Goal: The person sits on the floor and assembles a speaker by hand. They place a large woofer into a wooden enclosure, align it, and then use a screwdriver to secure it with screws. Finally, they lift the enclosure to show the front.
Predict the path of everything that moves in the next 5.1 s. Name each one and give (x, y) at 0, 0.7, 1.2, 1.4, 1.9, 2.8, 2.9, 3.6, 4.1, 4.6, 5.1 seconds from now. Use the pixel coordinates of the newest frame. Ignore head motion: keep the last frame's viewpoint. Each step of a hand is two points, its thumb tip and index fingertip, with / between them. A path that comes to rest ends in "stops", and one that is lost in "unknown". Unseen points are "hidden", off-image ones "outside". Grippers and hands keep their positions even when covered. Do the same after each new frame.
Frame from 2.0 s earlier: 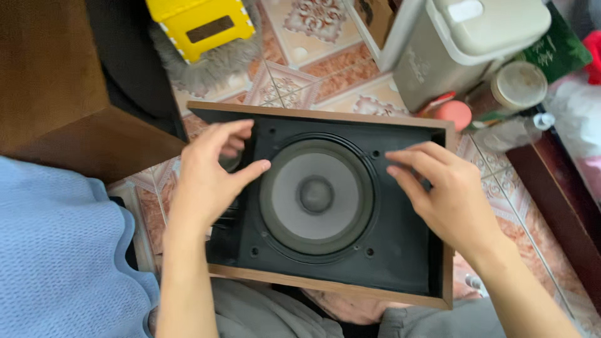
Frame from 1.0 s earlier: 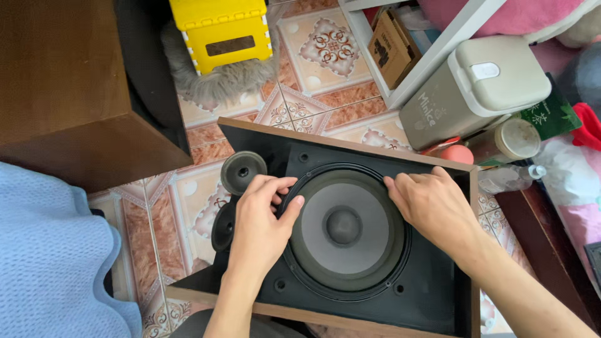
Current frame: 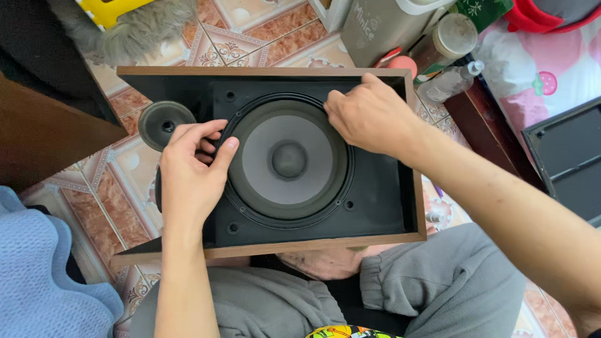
small dark screw: hidden hidden hidden hidden (446, 165) (231, 108) (230, 111) hidden hidden hidden hidden
left hand: (233, 142)/(225, 124) (229, 140)/(228, 123) (232, 138)/(223, 120) (223, 134)/(215, 116) (225, 128)/(226, 116) (224, 128)/(227, 110) (224, 129)/(225, 112) (227, 129)/(229, 112) (225, 129)/(225, 117) (223, 130)/(221, 120) (222, 131)/(221, 121)
right hand: (329, 110)/(347, 117) (441, 174)/(440, 186) (439, 195)/(435, 197) (401, 181)/(405, 182) (443, 167)/(448, 158) (237, 98)/(245, 97) (237, 99)/(244, 97) (231, 100)/(250, 96) (223, 102)/(245, 89) (236, 106)/(252, 97) (216, 104)/(250, 94)

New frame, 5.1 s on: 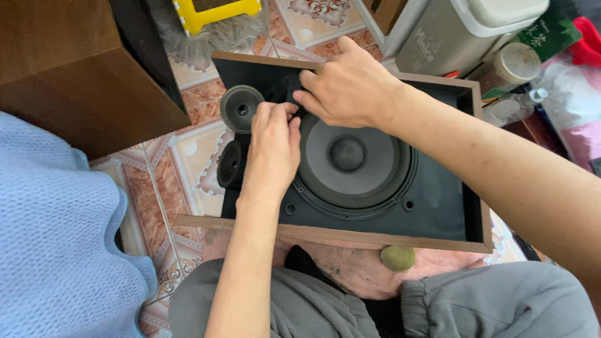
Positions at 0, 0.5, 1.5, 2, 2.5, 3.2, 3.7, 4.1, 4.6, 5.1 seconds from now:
small dark screw: hidden hidden hidden hidden (541, 201) (300, 194) hidden hidden hidden hidden
left hand: (295, 120)/(296, 111) (294, 120)/(296, 110) (283, 122)/(298, 96) (304, 104)/(297, 106) (311, 105)/(310, 100) (293, 144)/(290, 109) (293, 144)/(290, 109) (291, 146)/(290, 111) (295, 141)/(288, 110) (378, 185)/(376, 170)
right hand: (295, 96)/(325, 91) (302, 96)/(316, 90) (530, 170)/(543, 187) (435, 228)/(437, 215) (539, 207)/(542, 194) (310, 187)/(307, 190) (301, 193)/(315, 194) (279, 198)/(325, 191) (291, 192)/(313, 196) (562, 161)/(555, 186)

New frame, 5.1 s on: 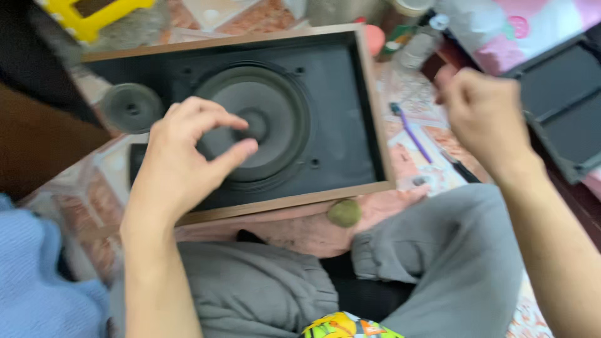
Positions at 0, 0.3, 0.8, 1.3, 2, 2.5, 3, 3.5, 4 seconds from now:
small dark screw: hidden (405, 157) (397, 143) (385, 117) (293, 161) hidden hidden hidden hidden
left hand: (252, 145)/(246, 131) (296, 183)/(290, 145) (245, 182)/(249, 148) (164, 141)/(191, 126) (282, 184)/(270, 157) (285, 182)/(268, 154) (283, 183)/(272, 157) (287, 181)/(283, 157) (300, 175)/(289, 157)
right hand: (443, 78)/(443, 104) (409, 158)/(410, 155) (410, 164)/(410, 165) (391, 119)/(392, 114) (301, 160)/(297, 159) (288, 151)/(317, 156) (303, 161)/(318, 154) (283, 163)/(317, 168) (451, 175)/(466, 163)

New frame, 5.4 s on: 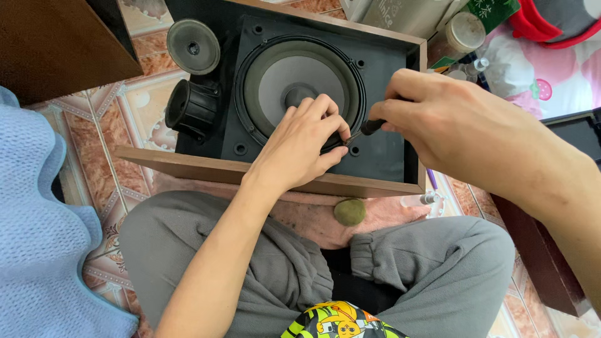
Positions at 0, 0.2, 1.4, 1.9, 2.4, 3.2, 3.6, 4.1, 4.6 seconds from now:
black-handled screwdriver: (370, 127) (368, 131) (368, 127) (358, 127) (364, 134) (364, 131) (373, 130) (399, 27) (381, 32)
left hand: (344, 150)/(340, 140) (344, 150)/(341, 140) (345, 153)/(344, 141) (344, 153)/(342, 141) (342, 155)/(347, 136) (345, 154)/(354, 132) (343, 156)/(352, 131) (350, 151)/(354, 145) (356, 151)/(355, 149)
right hand: (400, 123)/(380, 120) (405, 123)/(395, 134) (396, 125)/(366, 109) (412, 118)/(378, 117) (355, 126)/(418, 120) (370, 140)/(402, 130) (369, 107)/(418, 124) (404, 31)/(400, 22) (384, 35)/(386, 29)

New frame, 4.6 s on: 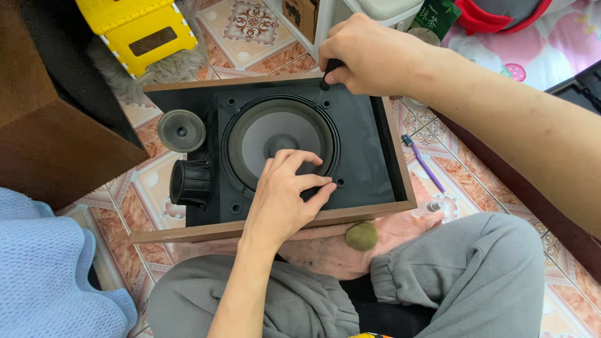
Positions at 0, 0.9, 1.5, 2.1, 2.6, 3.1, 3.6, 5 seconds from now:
black-handled screwdriver: (328, 77) (330, 81) (324, 77) (326, 79) (324, 74) (242, 79) (236, 79) (235, 86)
left hand: (332, 185)/(331, 183) (338, 187)/(334, 182) (334, 187)/(331, 182) (336, 185)/(333, 182) (309, 168)/(310, 161) (222, 119)/(222, 77) (214, 117)/(221, 81) (228, 115)/(239, 98)
right hand: (330, 78)/(331, 73) (337, 62)/(316, 55) (319, 64)/(317, 60) (316, 70)/(332, 60) (306, 68)/(348, 72) (239, 73)/(239, 65) (233, 73)/(239, 71) (215, 70)/(250, 67)

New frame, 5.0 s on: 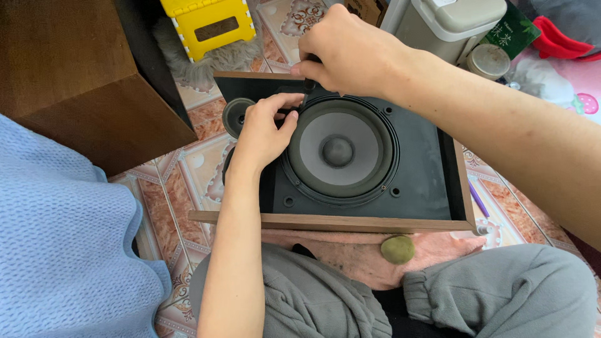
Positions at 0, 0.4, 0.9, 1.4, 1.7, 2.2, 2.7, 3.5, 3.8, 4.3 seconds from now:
black-handled screwdriver: (308, 85) (307, 83) (305, 90) (303, 74) (303, 79) (308, 80) (307, 80) (302, 74) (300, 86) (295, 76)
small dark screw: (301, 109) (301, 111) (303, 110) (301, 110) (301, 109) (300, 108) (300, 110) (296, 109) (297, 109) (287, 108)
left hand: (293, 113)/(306, 97) (294, 115)/(306, 95) (291, 117)/(305, 99) (286, 119)/(304, 99) (283, 120)/(304, 99) (280, 118)/(302, 95) (280, 121)/(304, 97) (278, 122)/(300, 96) (281, 122)/(300, 98) (287, 163)/(292, 148)
right hand: (293, 68)/(326, 69) (299, 67)/(321, 64) (304, 69)/(292, 60) (312, 63)/(290, 69) (291, 69)/(320, 47) (314, 58)/(308, 54) (302, 67)/(303, 60) (300, 69)/(286, 59) (283, 74)/(307, 60) (293, 55)/(308, 50)

